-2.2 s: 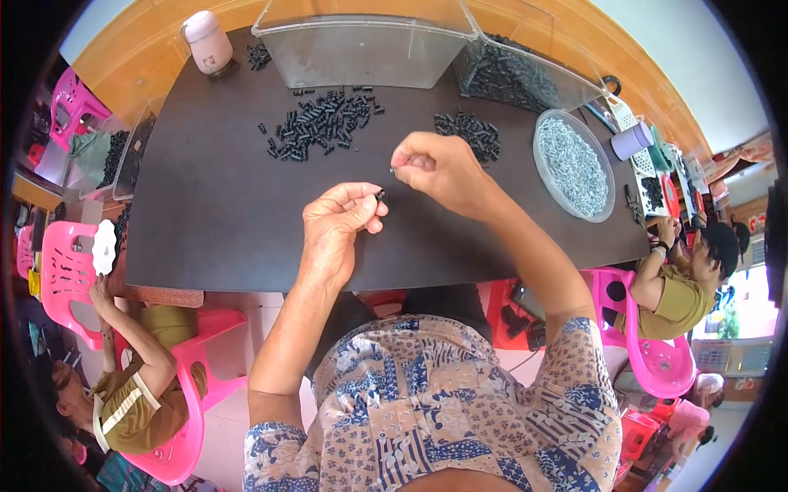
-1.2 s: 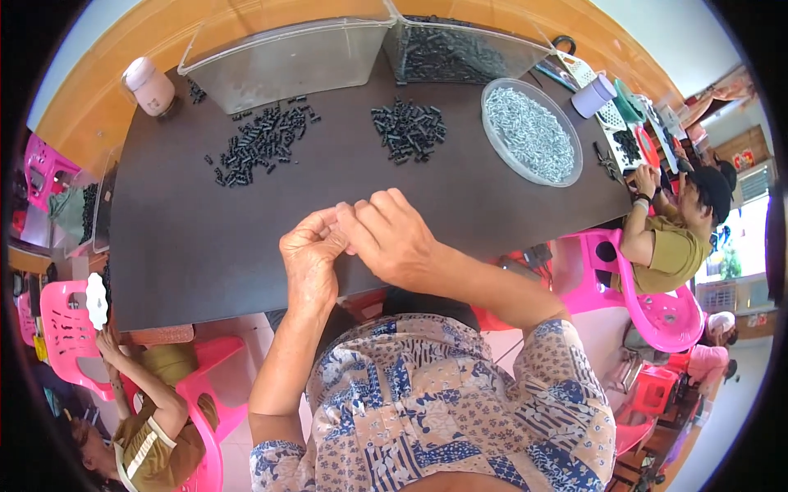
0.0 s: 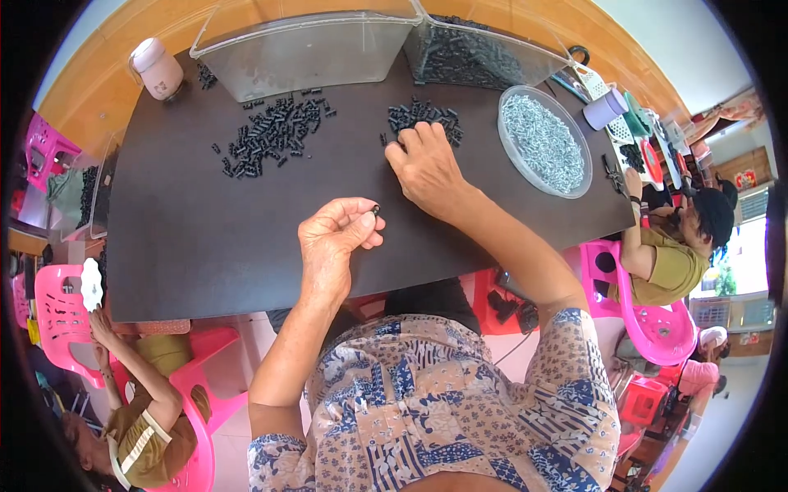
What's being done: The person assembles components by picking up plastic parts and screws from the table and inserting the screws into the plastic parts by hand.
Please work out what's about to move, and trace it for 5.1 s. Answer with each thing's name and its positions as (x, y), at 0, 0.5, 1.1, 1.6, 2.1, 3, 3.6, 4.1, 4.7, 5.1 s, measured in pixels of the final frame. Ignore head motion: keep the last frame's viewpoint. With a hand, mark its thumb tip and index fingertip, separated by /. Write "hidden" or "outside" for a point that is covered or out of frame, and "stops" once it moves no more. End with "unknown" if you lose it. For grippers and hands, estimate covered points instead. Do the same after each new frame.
black plastic part: (376, 209) (371, 205) (372, 212) (370, 219) (367, 210) (374, 221) (374, 226) (379, 225) (502, 77) (506, 10)
black plastic insert: hidden (391, 186) (380, 206) (375, 214) (371, 201) hidden hidden hidden hidden hidden
left hand: (372, 213)/(374, 205) (369, 210)/(370, 200) (369, 216)/(372, 208) (370, 222)/(367, 214) (364, 214)/(365, 202) (366, 214)/(370, 209) (363, 225)/(376, 224) (372, 224)/(381, 229) (413, 168)/(420, 154) (409, 171)/(410, 163)
right hand: (402, 162)/(402, 158) (401, 186)/(396, 175) (386, 207)/(381, 195) (383, 212)/(379, 199) (383, 205)/(377, 191) (374, 233)/(373, 202) (383, 230)/(378, 212) (381, 238)/(385, 218) (495, 88)/(500, 64) (503, 16)/(508, 1)

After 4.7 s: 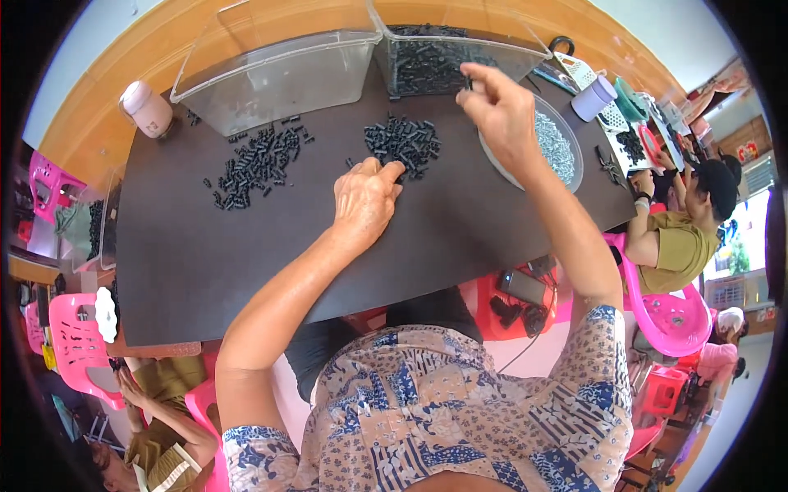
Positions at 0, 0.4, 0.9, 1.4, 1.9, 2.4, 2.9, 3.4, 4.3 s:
black plastic part: (469, 84) (469, 13) hidden hidden hidden hidden hidden hidden hidden
black plastic part: hidden hidden (371, 200) (368, 223) (361, 228) (361, 235) (361, 241) (360, 248) (365, 239)
left hand: (393, 186)/(398, 172) (391, 188)/(391, 181) (372, 208)/(370, 203) (369, 231)/(365, 219) (358, 236)/(353, 220) (354, 240)/(357, 229) (359, 246)/(361, 244) (356, 244)/(356, 236) (359, 243)/(358, 234)
right hand: (463, 96)/(466, 70) (467, 18)/(471, 2) (428, 88)/(427, 80) (384, 230)/(380, 218) (370, 243)/(376, 232) (369, 247)/(360, 232) (371, 253)/(363, 235) (369, 255)/(362, 233) (383, 249)/(377, 230)

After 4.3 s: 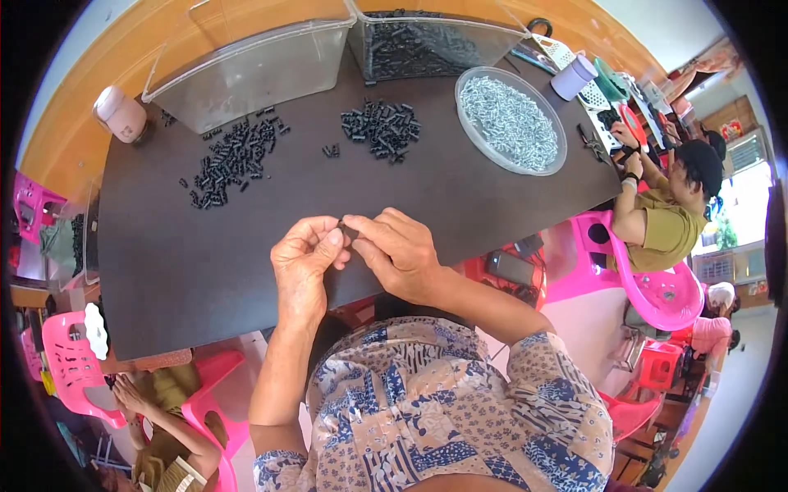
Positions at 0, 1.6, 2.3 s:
black plastic part: (345, 228) (337, 209) (317, 188)
small silver screw: hidden (439, 125) (329, 215)
left hand: (338, 232)/(337, 222) (339, 216)/(336, 209) (320, 197)/(315, 192)
right hand: (364, 236)/(357, 216) (451, 131)/(452, 131) (337, 213)/(341, 212)

